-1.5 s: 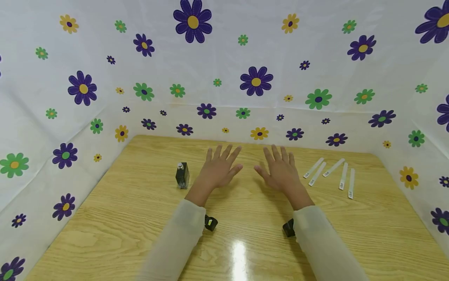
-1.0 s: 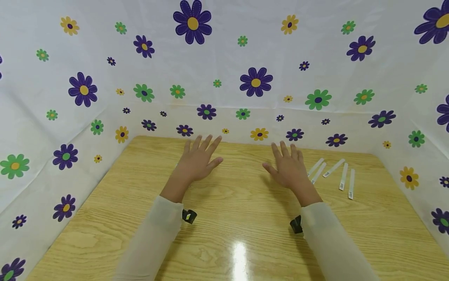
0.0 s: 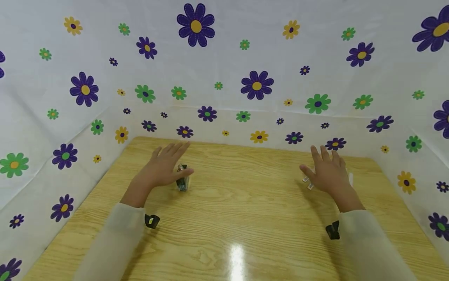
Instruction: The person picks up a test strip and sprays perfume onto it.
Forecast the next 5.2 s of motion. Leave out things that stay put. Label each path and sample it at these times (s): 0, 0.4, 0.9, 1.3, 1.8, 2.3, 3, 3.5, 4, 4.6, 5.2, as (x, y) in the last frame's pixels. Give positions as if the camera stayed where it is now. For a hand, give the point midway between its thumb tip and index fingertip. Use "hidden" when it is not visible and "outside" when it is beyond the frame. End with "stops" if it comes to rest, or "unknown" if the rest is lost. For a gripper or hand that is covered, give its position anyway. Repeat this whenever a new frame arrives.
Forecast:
dark perfume bottle: (182, 179) (182, 179) (182, 179) (182, 179) (182, 179) (183, 176) (184, 175) (189, 167) (197, 161) (208, 152) (219, 154)
white paper test strip: (351, 179) (351, 179) (351, 179) (351, 179) (351, 179) (353, 186) (356, 186) (356, 184) (359, 172) (332, 163) (304, 153)
left hand: (194, 156) (188, 163) (188, 169) (189, 171) (190, 173) (190, 175) (190, 175) (195, 170) (202, 160) (212, 147) (224, 147)
right hand: (305, 155) (323, 161) (340, 173) (347, 185) (351, 190) (356, 193) (359, 192) (360, 192) (358, 181) (331, 167) (307, 161)

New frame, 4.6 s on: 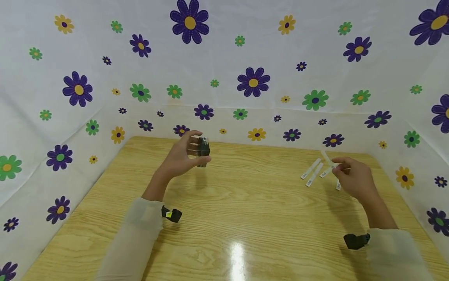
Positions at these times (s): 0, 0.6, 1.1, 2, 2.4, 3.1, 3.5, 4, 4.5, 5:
dark perfume bottle: (203, 151) (214, 153) (224, 153) (232, 153) stops
white paper test strip: (329, 161) (300, 151) (285, 153) (265, 152) (262, 153) (254, 155) stops
left hand: (209, 146) (221, 146) (232, 148) (241, 149) (242, 150) stops
right hand: (329, 164) (305, 158) (290, 158) (271, 160) (268, 161) (263, 164) stops

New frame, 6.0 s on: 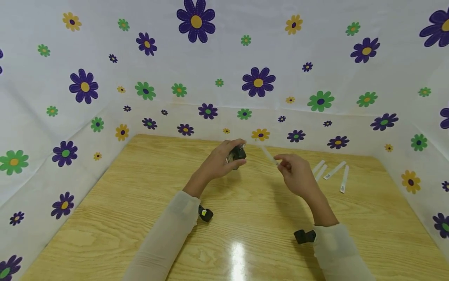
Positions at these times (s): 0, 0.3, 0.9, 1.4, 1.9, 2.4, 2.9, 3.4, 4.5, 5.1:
white paper test strip: (269, 155) (278, 156) (285, 157) (288, 158) (286, 160) stops
right hand: (276, 162) (283, 160) (287, 159) (289, 162) (288, 167) (290, 167) (303, 164) (321, 169) (341, 182) (348, 184)

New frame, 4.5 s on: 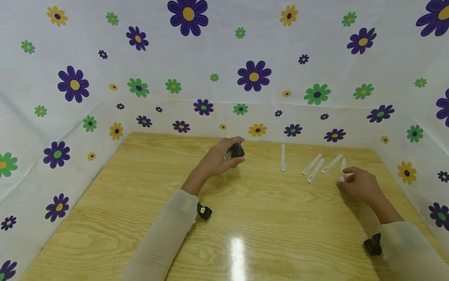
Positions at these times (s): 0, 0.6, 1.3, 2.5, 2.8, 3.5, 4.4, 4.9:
white paper test strip: (343, 169) (346, 170) (345, 171) (340, 164) (334, 161) (309, 160) (279, 162) (269, 160)
right hand: (338, 176) (345, 178) (346, 177) (343, 172) (334, 169) (314, 171) (287, 174) (276, 169)

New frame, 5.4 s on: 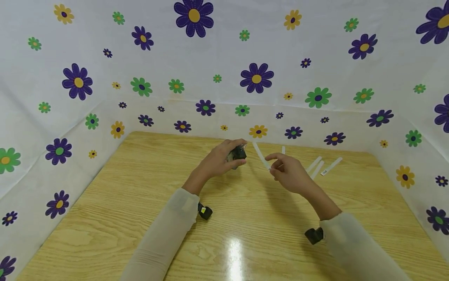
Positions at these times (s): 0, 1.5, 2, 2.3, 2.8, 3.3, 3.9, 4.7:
white paper test strip: (262, 157) (256, 157) (256, 157) (255, 157) (255, 156) (261, 156) (270, 157) (277, 156)
right hand: (267, 164) (262, 164) (262, 164) (262, 165) (262, 165) (266, 163) (274, 161) (278, 157)

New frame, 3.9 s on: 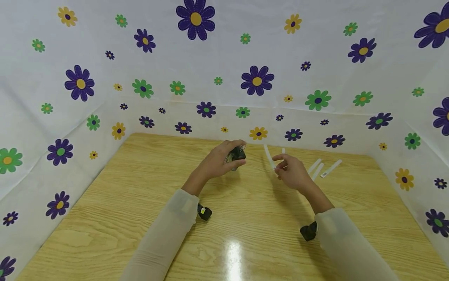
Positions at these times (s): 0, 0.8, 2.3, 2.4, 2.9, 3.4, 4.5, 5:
right hand: (274, 163) (279, 159) (281, 164) (281, 163) (289, 161) (302, 163) (305, 178) (309, 179)

